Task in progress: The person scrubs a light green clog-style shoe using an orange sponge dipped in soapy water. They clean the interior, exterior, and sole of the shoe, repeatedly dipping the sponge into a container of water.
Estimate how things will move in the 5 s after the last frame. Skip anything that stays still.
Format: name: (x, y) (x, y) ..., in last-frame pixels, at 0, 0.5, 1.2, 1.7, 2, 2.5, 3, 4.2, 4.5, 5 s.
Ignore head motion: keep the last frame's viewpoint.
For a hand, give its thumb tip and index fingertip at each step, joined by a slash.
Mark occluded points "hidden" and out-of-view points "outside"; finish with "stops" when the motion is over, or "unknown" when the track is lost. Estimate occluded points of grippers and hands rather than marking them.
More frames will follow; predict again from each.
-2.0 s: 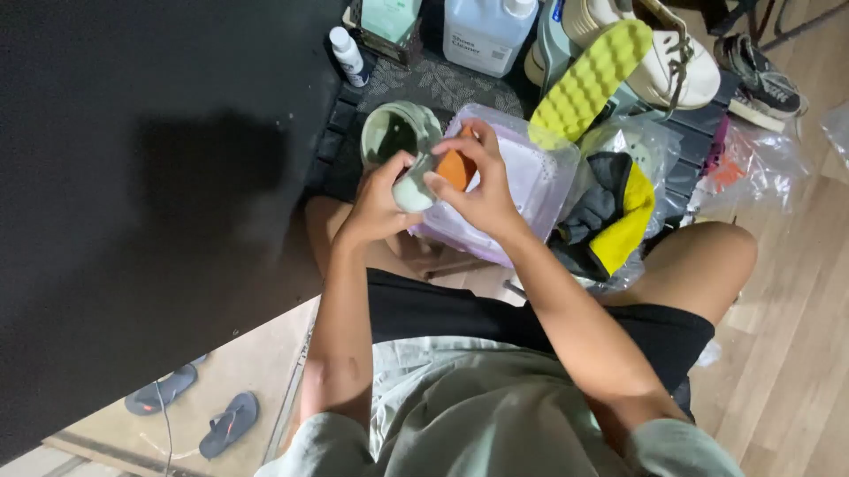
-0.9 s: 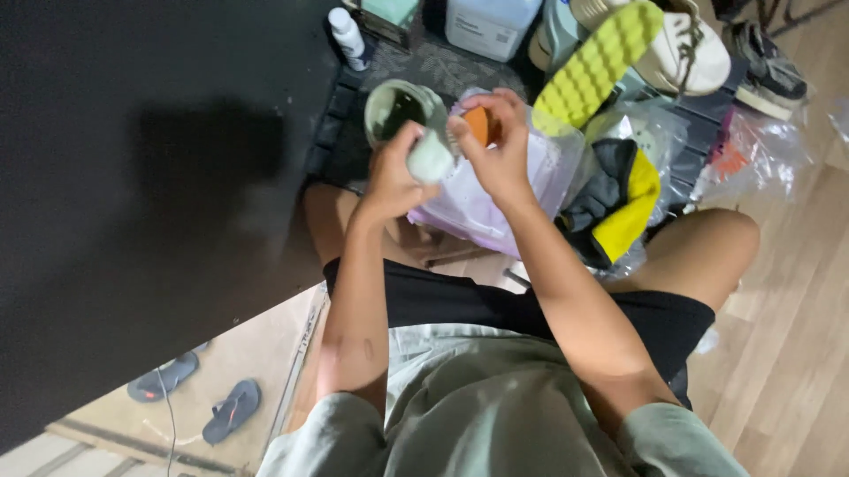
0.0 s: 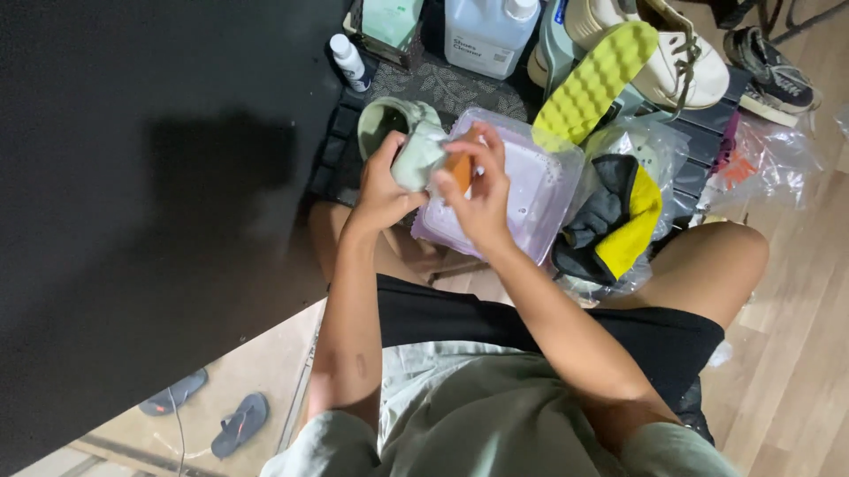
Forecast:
light green clog: (409, 142) (403, 133) (410, 139) (407, 136) (409, 140) (405, 141) (400, 137) (397, 166) stops
orange scrub brush: (460, 164) (450, 158) (479, 136) (473, 132) (479, 134) (464, 140) (443, 167) (497, 203) (513, 187) (514, 184)
left hand: (431, 192)/(419, 152) (431, 182)/(417, 142) (436, 188)/(422, 141) (433, 190)/(422, 141) (442, 192)/(423, 147) (437, 195)/(425, 149) (434, 200)/(424, 154) (413, 216)/(387, 188) (416, 213)/(380, 183) (409, 214)/(377, 186)
right hand: (431, 172)/(446, 148) (398, 182)/(428, 149) (444, 146)/(465, 125) (432, 151)/(453, 126) (441, 151)/(459, 124) (433, 152)/(448, 125) (405, 205)/(428, 160) (481, 220)/(507, 181) (482, 199)/(521, 161) (485, 196)/(526, 161)

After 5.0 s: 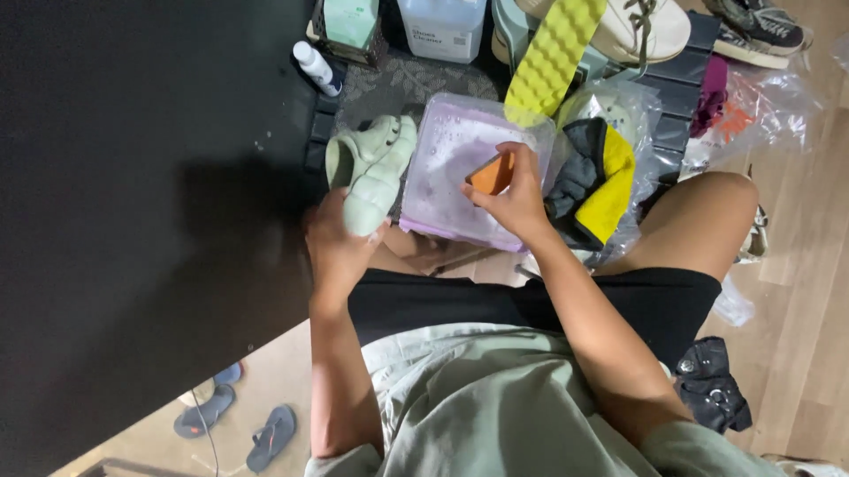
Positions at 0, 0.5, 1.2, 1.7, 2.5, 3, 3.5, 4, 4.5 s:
orange scrub brush: (491, 174) (473, 167) (471, 187) (477, 174) (385, 187) (403, 169) (403, 177) (398, 190) (415, 153)
left hand: (388, 217)/(354, 194) (403, 220)/(369, 193) (391, 228)/(370, 198) (392, 221)/(369, 194) (389, 225)/(374, 203) (396, 226)/(379, 195) (386, 218)/(378, 194) (386, 230)/(377, 204) (393, 218)/(383, 193)
right hand: (464, 189)/(500, 149) (451, 184)/(482, 146) (450, 203)/(472, 175) (450, 198)/(474, 160) (358, 210)/(369, 170) (377, 174)/(388, 154) (372, 186)/(383, 157) (369, 198)/(381, 171) (389, 163)/(405, 138)

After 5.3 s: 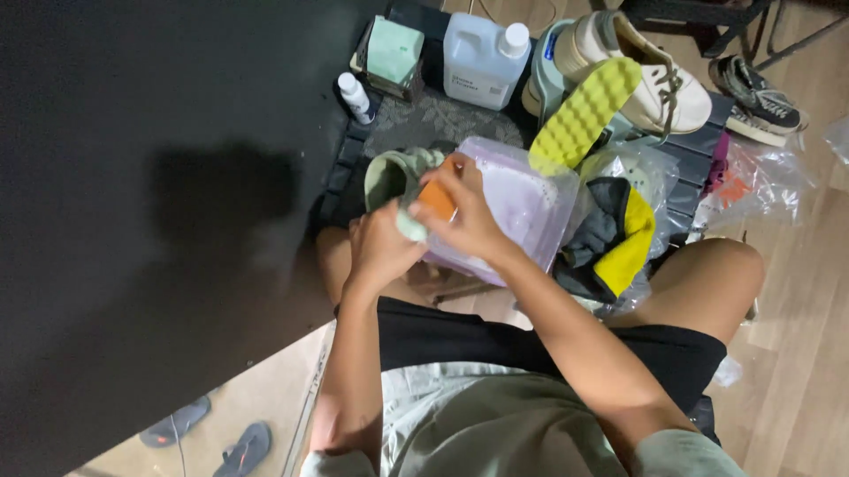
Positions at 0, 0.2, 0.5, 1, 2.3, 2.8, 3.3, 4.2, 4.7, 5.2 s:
orange scrub brush: (439, 195) (444, 181) (431, 182) (467, 173) (444, 182) (447, 173) (452, 188) (458, 186) (443, 185) (431, 171)
right hand: (410, 209)/(423, 178) (422, 183)/(430, 167) (402, 188)/(429, 165) (435, 169)/(458, 155) (420, 197)/(427, 169) (426, 181)/(434, 164) (431, 191)/(439, 173) (437, 183)/(447, 172) (417, 203)/(427, 172) (404, 193)/(420, 162)

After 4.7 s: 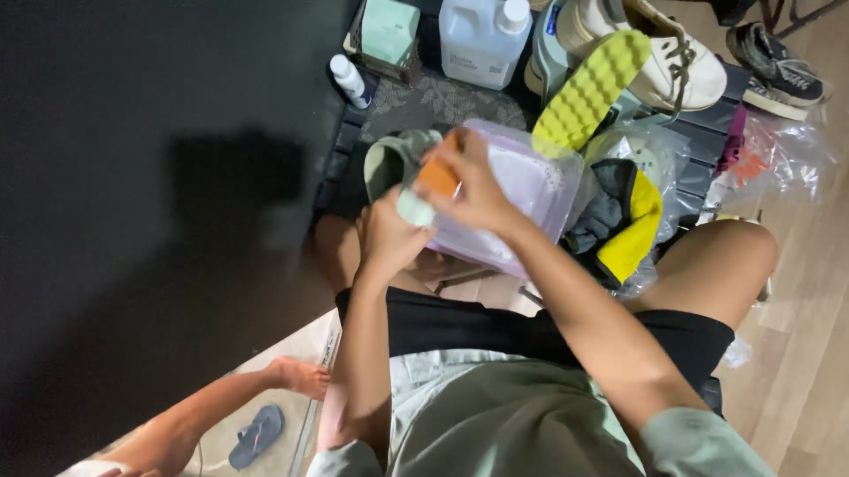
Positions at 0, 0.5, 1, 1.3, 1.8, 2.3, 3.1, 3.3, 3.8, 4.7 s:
orange scrub brush: (440, 174) (427, 159) (447, 168) (433, 161) (447, 162) (416, 162) (454, 146) (438, 161) (451, 160) (442, 158)
right hand: (414, 193)/(424, 161) (401, 183)/(416, 151) (420, 195)/(434, 164) (403, 180)/(418, 148) (424, 170)/(432, 152) (392, 175)/(401, 148) (432, 146)/(441, 132) (417, 166)/(427, 148) (432, 162)/(438, 134) (422, 169)/(435, 144)

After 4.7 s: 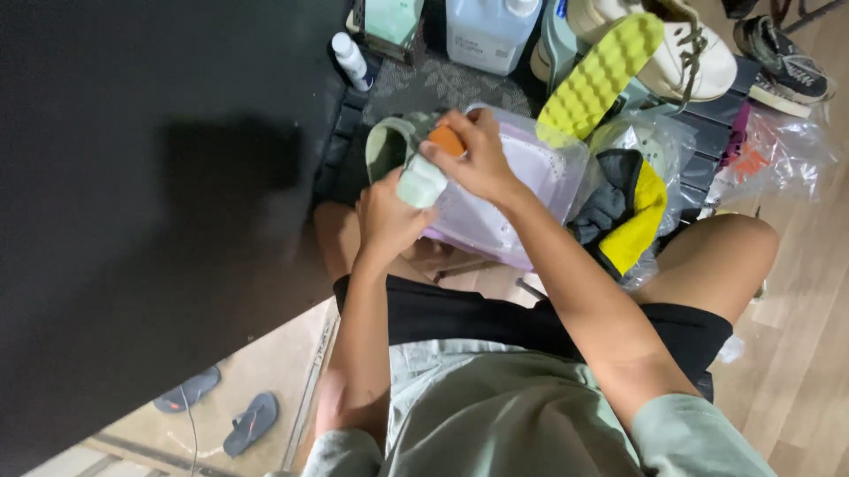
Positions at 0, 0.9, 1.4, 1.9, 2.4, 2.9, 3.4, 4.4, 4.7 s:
light green clog: (409, 158) (409, 156) (406, 148) (385, 142) (419, 91) (465, 66) (468, 81) (413, 115) (414, 115)
orange scrub brush: (446, 140) (450, 139) (448, 171) (480, 135) (481, 125) (529, 114) (537, 147) (504, 176) (497, 176)
left hand: (429, 208)/(417, 183) (428, 206)/(416, 179) (420, 200)/(411, 177) (401, 191)/(364, 167) (459, 194)/(436, 170) (475, 184)/(478, 163) (477, 176)/(491, 153) (461, 224)/(403, 197) (459, 235)/(399, 203)
right hand: (425, 151)/(439, 126) (427, 147)/(434, 125) (421, 172)/(431, 151) (494, 87)/(480, 109) (485, 94)/(487, 103) (543, 81)/(539, 98) (528, 133)/(537, 139) (485, 205)/(495, 167) (478, 197)/(508, 148)

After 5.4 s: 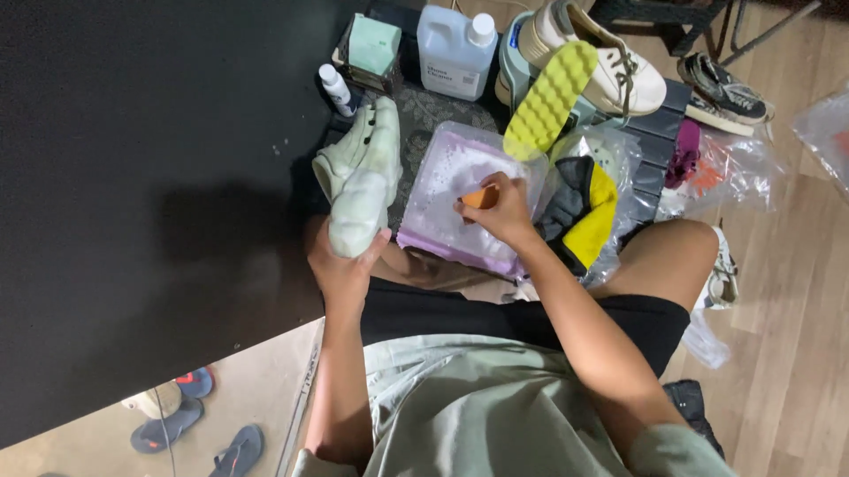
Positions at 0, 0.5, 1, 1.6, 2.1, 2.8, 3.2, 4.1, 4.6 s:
light green clog: (361, 175) (375, 195) (375, 198) (379, 202) (375, 203) (324, 201) (321, 206) (421, 164) (469, 159)
orange scrub brush: (478, 199) (498, 186) (472, 216) (479, 213) (497, 211) (498, 220) (501, 202) (497, 226) (498, 221)
left hand: (399, 227)/(347, 213) (398, 235)/(363, 220) (391, 225)/(351, 217) (394, 239)/(353, 219) (384, 244)/(351, 219) (345, 256)/(294, 232) (343, 254)/(290, 235) (345, 230)/(351, 211) (409, 187)/(402, 174)
right hand: (459, 208)/(485, 187) (474, 190)/(503, 164) (449, 228)/(472, 203) (458, 227)/(487, 193) (474, 212)/(500, 196) (471, 223)/(508, 206) (477, 193)/(510, 191) (473, 230)/(505, 213) (471, 233)/(507, 211)

